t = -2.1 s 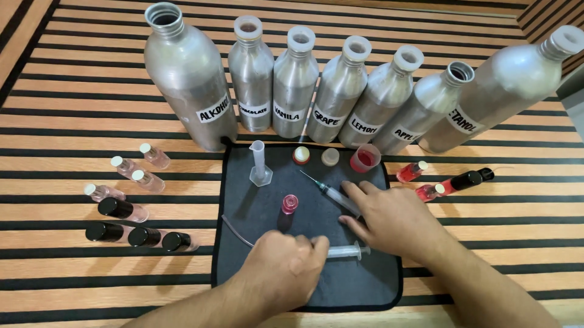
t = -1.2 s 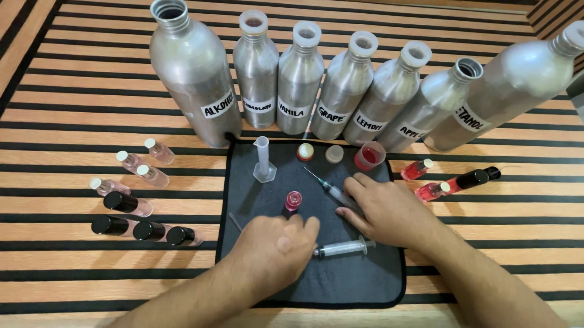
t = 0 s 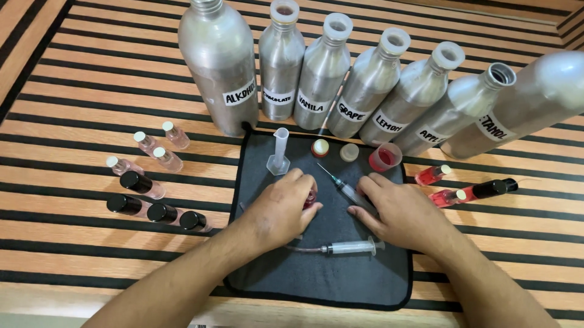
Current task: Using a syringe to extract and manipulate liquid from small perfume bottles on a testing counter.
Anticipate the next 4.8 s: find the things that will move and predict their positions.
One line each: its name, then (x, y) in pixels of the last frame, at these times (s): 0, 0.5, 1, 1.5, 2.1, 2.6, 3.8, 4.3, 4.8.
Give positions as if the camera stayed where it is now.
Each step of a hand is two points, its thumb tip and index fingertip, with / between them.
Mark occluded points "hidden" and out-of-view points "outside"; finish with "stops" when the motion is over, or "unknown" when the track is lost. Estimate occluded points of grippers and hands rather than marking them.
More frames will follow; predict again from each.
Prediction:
small glass perfume bottle of red liquid: (310, 197) (310, 197) (310, 197) (310, 197) (310, 197) (310, 197) (310, 197) (310, 197) (324, 189)
clear syringe with green-hub needle: (353, 195) (353, 195) (353, 195) (353, 195) (353, 195) (353, 195) (353, 195) (353, 195) (380, 175)
left hand: (314, 206)/(312, 193) (316, 200)/(309, 183) (316, 202)/(309, 182) (320, 199)/(309, 185) (328, 203)/(313, 189) (329, 214)/(353, 169) (344, 227)/(344, 173) (309, 197)/(342, 162) (346, 207)/(329, 186)
right hand: (357, 209)/(361, 198) (366, 207)/(372, 197) (358, 208)/(368, 193) (355, 206)/(362, 192) (351, 205)/(368, 197) (353, 204)/(366, 193) (352, 205)/(366, 194) (357, 202)/(370, 195) (381, 181)/(376, 174)

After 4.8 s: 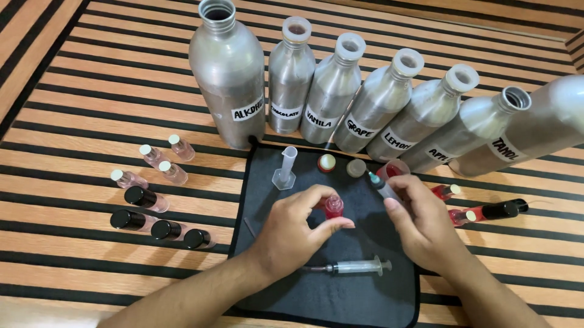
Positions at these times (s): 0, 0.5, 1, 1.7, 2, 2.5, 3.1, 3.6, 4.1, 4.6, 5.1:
small glass perfume bottle of red liquid: (332, 208) (323, 195) (323, 224) (330, 238) (331, 239) (327, 233) (318, 233) (320, 242) stops
clear syringe with green-hub needle: (389, 193) (424, 186) (429, 196) (401, 203) (383, 211) (356, 175) (344, 176) (362, 197) (363, 195) stops
left hand: (353, 226)/(337, 205) (334, 203)/(338, 200) (305, 186)/(332, 234) (335, 203)/(334, 254) (341, 208)/(341, 250) (323, 195)/(359, 204) (322, 184)/(353, 190) (342, 203)/(350, 226) (347, 201)/(351, 226) stops
right hand: (389, 199)/(384, 191) (428, 195)/(432, 184) (444, 194)/(427, 187) (416, 202)/(403, 193) (392, 214)/(380, 204) (353, 177)/(342, 177) (337, 180)/(332, 180) (362, 163)/(382, 188) (368, 152)/(394, 186) stops

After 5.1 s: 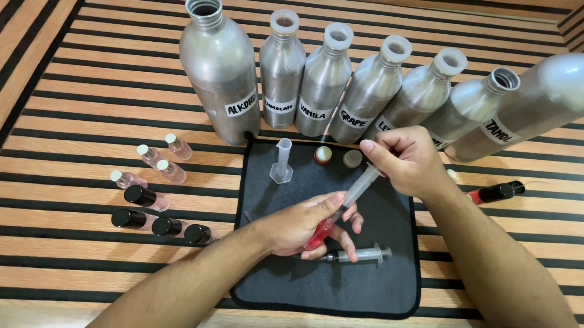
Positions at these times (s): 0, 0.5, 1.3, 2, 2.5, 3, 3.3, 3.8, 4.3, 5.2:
right hand: (363, 141)/(386, 174) (366, 140)/(385, 173) (369, 137)/(393, 169) (374, 135)/(398, 168) (375, 135)/(398, 169) (378, 141)/(404, 173) (379, 140)/(407, 171) (383, 137)/(411, 168) (382, 138)/(414, 167) (385, 134)/(416, 163)

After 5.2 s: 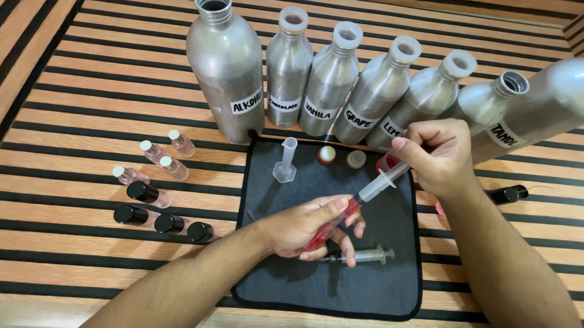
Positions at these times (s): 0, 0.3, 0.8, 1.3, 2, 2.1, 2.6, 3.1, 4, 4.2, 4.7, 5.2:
clear syringe with green-hub needle: (370, 190) (368, 190) (370, 188) (365, 194) (363, 195) (363, 195) (361, 196) (360, 197) (359, 199) (359, 199) (358, 200) (359, 194)
left hand: (347, 196)/(351, 222) (346, 195)/(351, 221) (345, 198)/(348, 218) (346, 197)/(346, 214) (335, 181)/(349, 218) (332, 179)/(349, 219) (328, 177)/(350, 219) (328, 176)/(351, 220) (326, 178)/(351, 220) (328, 178)/(350, 221) (340, 191)/(354, 219) (343, 195)/(350, 219)
right hand: (391, 136)/(422, 166) (388, 137)/(415, 166) (419, 135)/(357, 186) (428, 142)/(389, 200) (424, 143)/(388, 198) (423, 142)/(389, 197) (419, 141)/(388, 198) (417, 142)/(388, 198) (406, 147)/(389, 199) (404, 149)/(390, 199) (399, 153)/(389, 201) (361, 162)/(374, 174)

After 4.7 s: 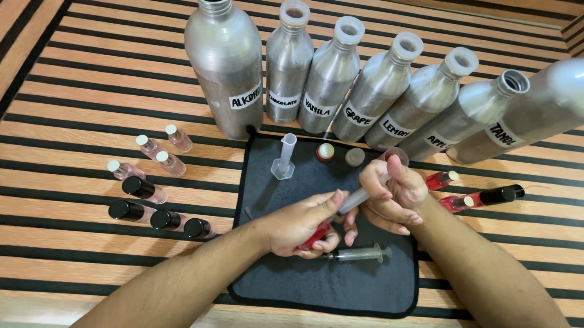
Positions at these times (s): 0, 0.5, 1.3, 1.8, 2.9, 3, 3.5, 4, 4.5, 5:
clear syringe with green-hub needle: (357, 198) (358, 191) (363, 191) (364, 189) stops
right hand: (399, 151)/(389, 199) (361, 160)/(374, 172) (367, 147)/(396, 185) (369, 145)/(393, 182) (378, 138)/(391, 178) (377, 138)/(391, 177) (381, 136)/(390, 174) (380, 133)/(395, 175) (383, 132)/(406, 173) (385, 130)/(409, 171)

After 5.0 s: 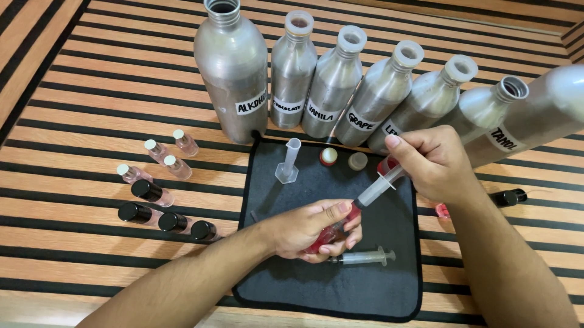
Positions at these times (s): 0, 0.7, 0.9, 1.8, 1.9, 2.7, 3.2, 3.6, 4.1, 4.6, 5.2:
clear syringe with green-hub needle: (371, 193) (374, 192) (374, 193) (375, 197) (377, 204) (367, 207) (365, 209) (364, 209) (362, 211) stops
left hand: (350, 201)/(348, 227) (351, 203)/(350, 229) (351, 203)/(349, 229) (350, 210)/(347, 229) (353, 216)/(349, 232) (325, 182)/(359, 230) (325, 181)/(362, 232) stops
right hand: (388, 135)/(412, 175) (393, 134)/(414, 173) (393, 133)/(413, 174) (439, 145)/(360, 219) (446, 152)/(373, 235) (435, 151)/(394, 215) (426, 151)/(393, 212) (423, 156)/(393, 214) (416, 158)/(393, 214) (411, 162)/(395, 217) (400, 169)/(397, 216)

